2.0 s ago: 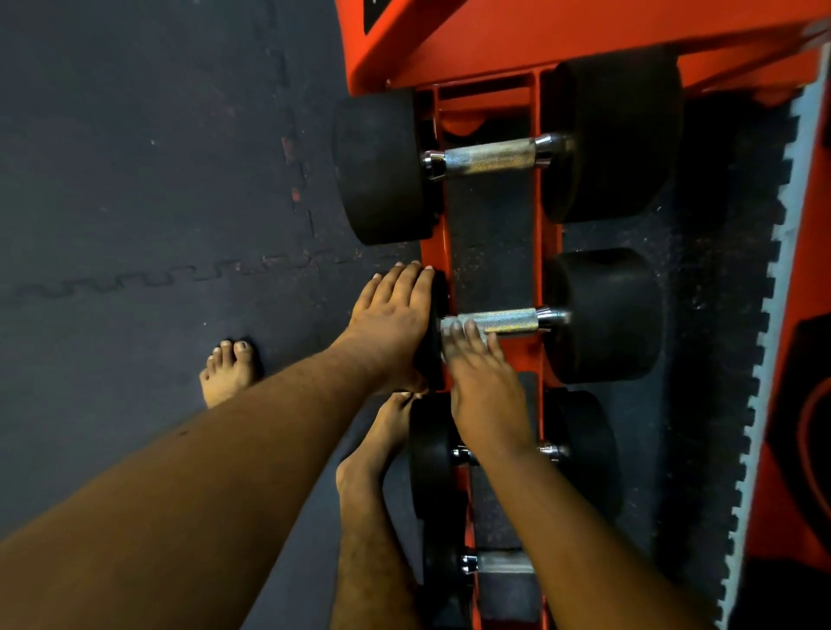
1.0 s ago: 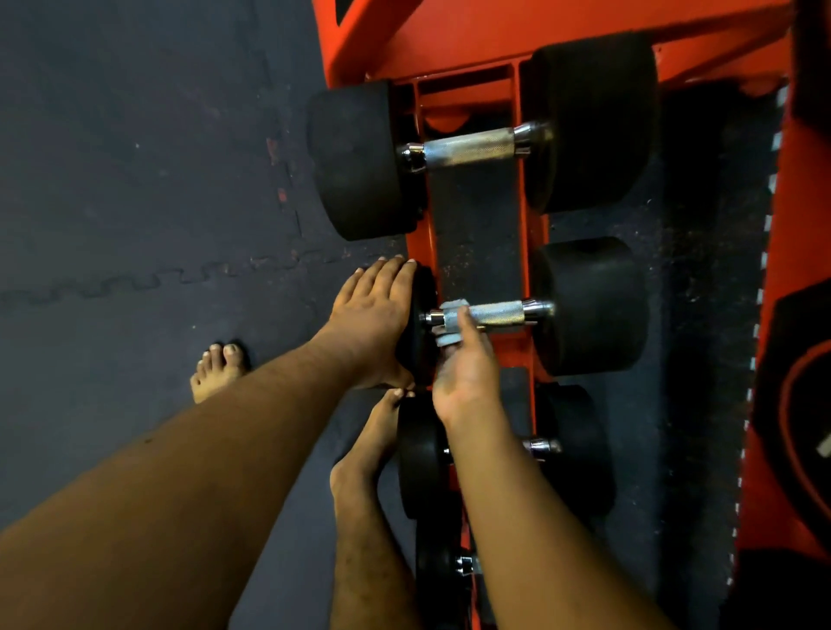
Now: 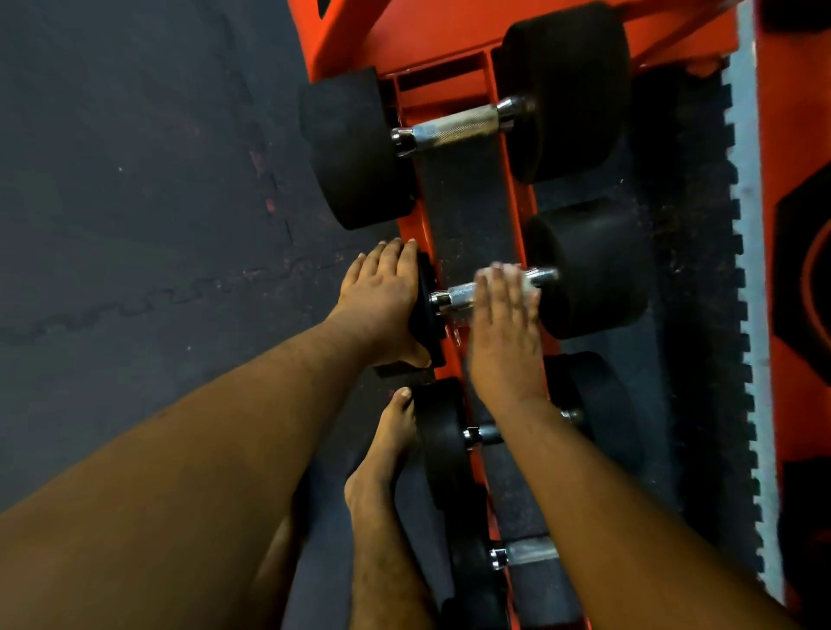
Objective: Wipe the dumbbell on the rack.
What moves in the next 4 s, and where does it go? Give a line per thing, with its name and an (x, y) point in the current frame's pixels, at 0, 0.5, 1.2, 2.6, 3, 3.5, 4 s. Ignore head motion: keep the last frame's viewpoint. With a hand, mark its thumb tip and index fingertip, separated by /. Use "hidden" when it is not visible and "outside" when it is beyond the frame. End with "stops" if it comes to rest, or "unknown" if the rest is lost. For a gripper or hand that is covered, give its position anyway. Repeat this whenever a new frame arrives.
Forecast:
small white wipe: (509, 277) (455, 290) hidden (504, 418) (487, 430) (531, 442) (534, 423)
left hand: (436, 361)/(408, 234) (440, 375)/(411, 278) (472, 503)/(452, 386) (474, 509)/(456, 381) stops
right hand: (488, 330)/(490, 270) (462, 322)/(443, 285) (480, 441)/(476, 412) (496, 457)/(474, 414) (486, 472)/(472, 429) (534, 440)/(534, 426) (540, 404)/(540, 411)

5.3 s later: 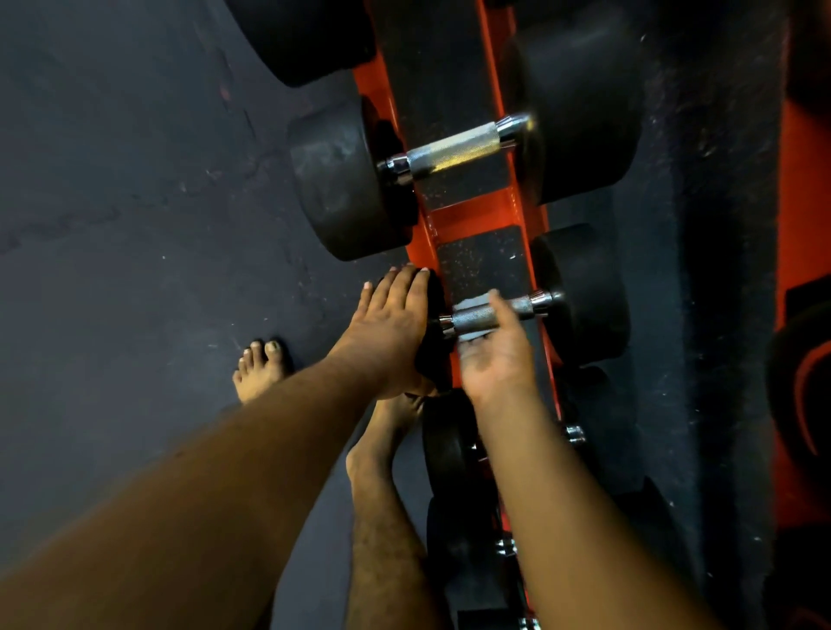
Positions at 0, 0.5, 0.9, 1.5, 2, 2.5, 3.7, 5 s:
small white wipe: (474, 318) (467, 345) (463, 313) (465, 316) (517, 294) (515, 290) (508, 302) (456, 327)
right hand: (483, 294)/(470, 298) (461, 347)/(463, 331) (469, 366)/(449, 311) (469, 365)/(453, 313) (502, 332)/(506, 279) (487, 323)/(479, 297) (487, 342)/(477, 292) (457, 306)/(448, 311)

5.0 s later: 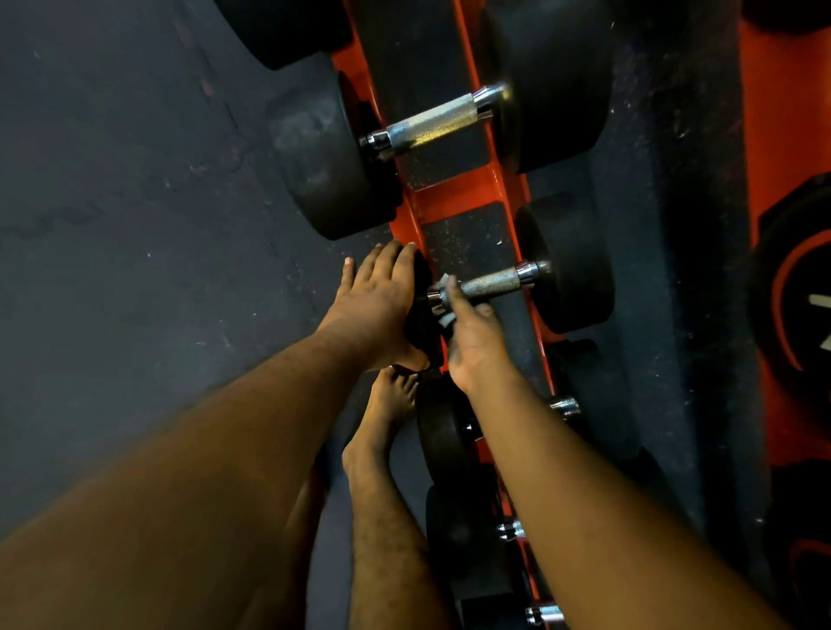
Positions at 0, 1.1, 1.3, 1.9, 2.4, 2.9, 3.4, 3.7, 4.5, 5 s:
small white wipe: (444, 301) (485, 402) (507, 414) (505, 415) (504, 415) (539, 409) (520, 457) (541, 429) (536, 418) (495, 429)
left hand: (428, 369)/(406, 239) (459, 485)/(435, 385) (475, 500)/(447, 397) (475, 497)/(450, 381) stops
right hand: (444, 280)/(435, 286) (504, 430)/(483, 386) (479, 450)/(471, 404) (483, 445)/(475, 406) (524, 457)/(503, 409) (534, 452)/(528, 400) (521, 471)/(519, 443) (544, 406)/(539, 399) (547, 390)/(541, 399) (499, 402)/(490, 408)

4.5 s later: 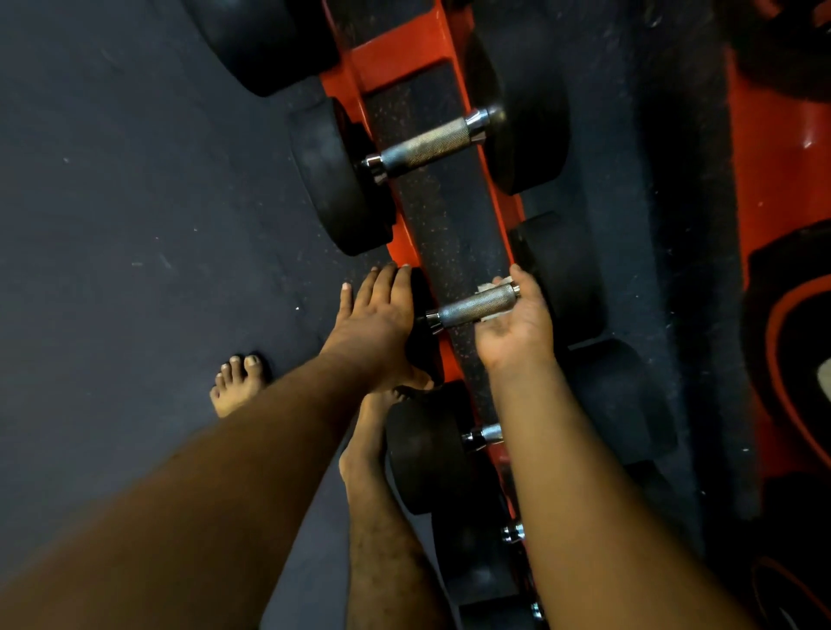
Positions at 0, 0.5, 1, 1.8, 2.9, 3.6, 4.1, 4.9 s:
small white wipe: (496, 297) (453, 316) (442, 337) (482, 345) (453, 335) (488, 299) (438, 312) (443, 314)
left hand: (432, 385)/(404, 259) (432, 387)/(402, 261) (433, 387)/(401, 261) (431, 386)/(402, 261) (433, 387)/(403, 262) (430, 385)/(401, 261) (431, 385)/(400, 263) (417, 394)/(390, 316)
right hand: (507, 265)/(501, 274) (456, 284)/(447, 294) (441, 339)/(431, 328) (480, 346)/(481, 330) (438, 334)/(430, 327) (462, 337)/(487, 289) (462, 340)/(443, 293) (456, 346)/(435, 314)

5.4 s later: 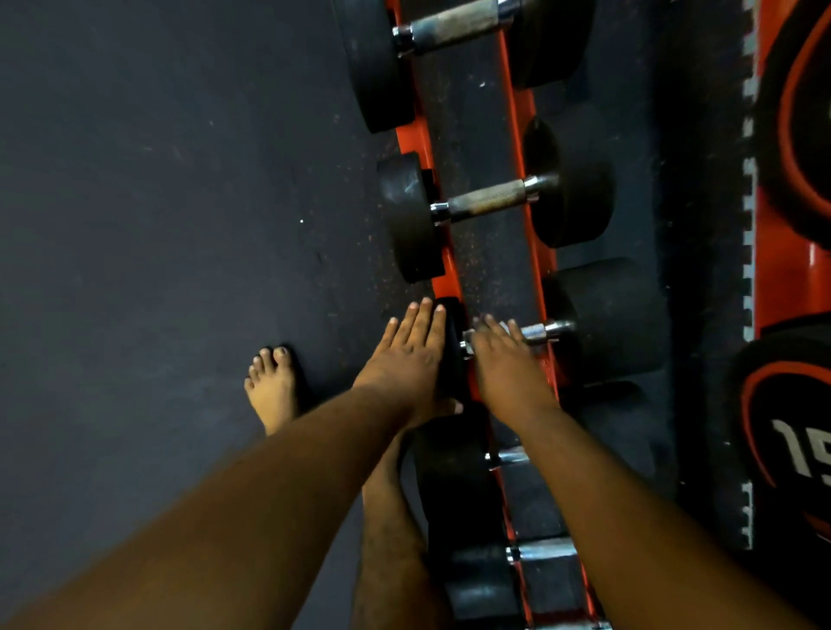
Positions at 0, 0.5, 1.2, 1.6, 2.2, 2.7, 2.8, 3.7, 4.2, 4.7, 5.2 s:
small white wipe: (495, 330) (503, 336) hidden hidden hidden (491, 331) (482, 348) (524, 345) (524, 336) (532, 338) (476, 356)
right hand: (479, 356)/(471, 328) (484, 361)/(487, 324) (484, 355)/(486, 327) (475, 340)/(468, 329) (492, 364)/(478, 329) (487, 366)/(467, 330) (489, 385)/(469, 349) (538, 318)/(533, 315) (537, 302)/(530, 307) (542, 315)/(531, 314) (476, 333)/(470, 339)

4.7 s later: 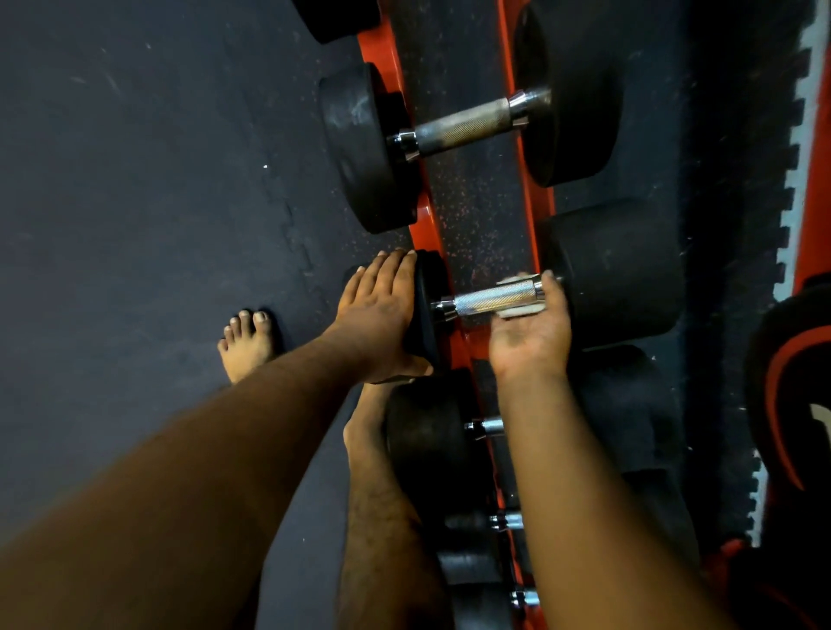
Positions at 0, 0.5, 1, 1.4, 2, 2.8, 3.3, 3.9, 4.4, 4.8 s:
small white wipe: (519, 297) (457, 319) (459, 308) (460, 299) (478, 351) (499, 413) (513, 421) (500, 416) (491, 422) (507, 435)
left hand: (434, 369)/(407, 245) (435, 370)/(406, 244) (434, 371)/(407, 245) (434, 368)/(405, 246) (421, 365)/(403, 258) (468, 488)/(435, 388) stops
right hand: (531, 271)/(518, 270) (456, 293)/(450, 300) (457, 311)/(443, 272) (458, 330)/(457, 287) (473, 324)/(456, 282) (481, 445)/(478, 409) (493, 458)/(492, 417) (487, 441)/(512, 404) (497, 455)/(477, 419) (513, 427)/(511, 420)

